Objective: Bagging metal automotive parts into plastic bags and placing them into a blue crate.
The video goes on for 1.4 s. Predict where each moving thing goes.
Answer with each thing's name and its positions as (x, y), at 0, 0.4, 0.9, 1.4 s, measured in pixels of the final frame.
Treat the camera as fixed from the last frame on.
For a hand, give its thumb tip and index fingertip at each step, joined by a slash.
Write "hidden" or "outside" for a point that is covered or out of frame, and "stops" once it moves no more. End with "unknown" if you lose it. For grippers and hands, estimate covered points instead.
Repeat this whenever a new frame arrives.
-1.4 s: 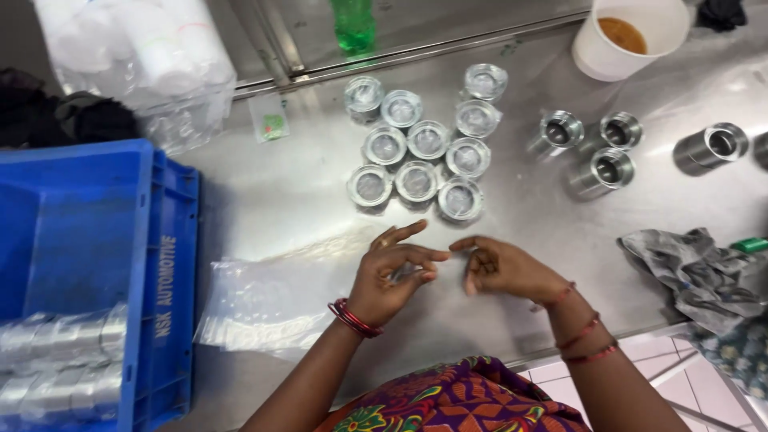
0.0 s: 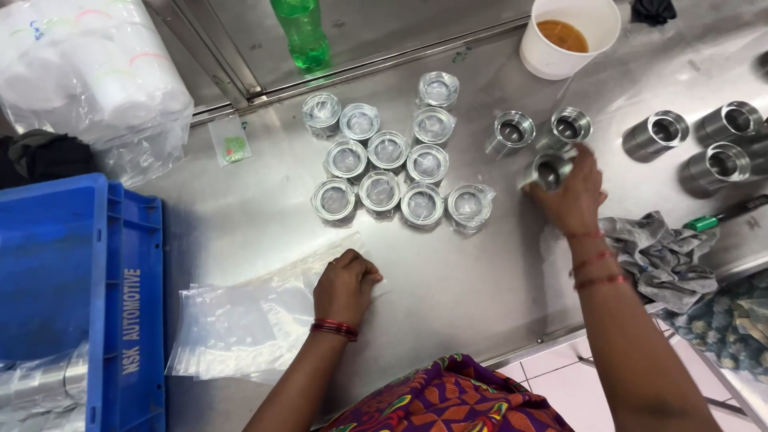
shiny cylindrical metal part: (548, 173) (420, 287) (379, 295) (380, 275)
small clear plastic bag: hidden (396, 287) (412, 286) (408, 267)
left hand: (380, 277)/(376, 275) (395, 291)/(394, 285) (385, 291)/(384, 278) (392, 269)/(386, 253)
right hand: (526, 189)/(578, 143) (432, 295)/(441, 243) (387, 287)/(391, 267) (404, 266)/(410, 252)

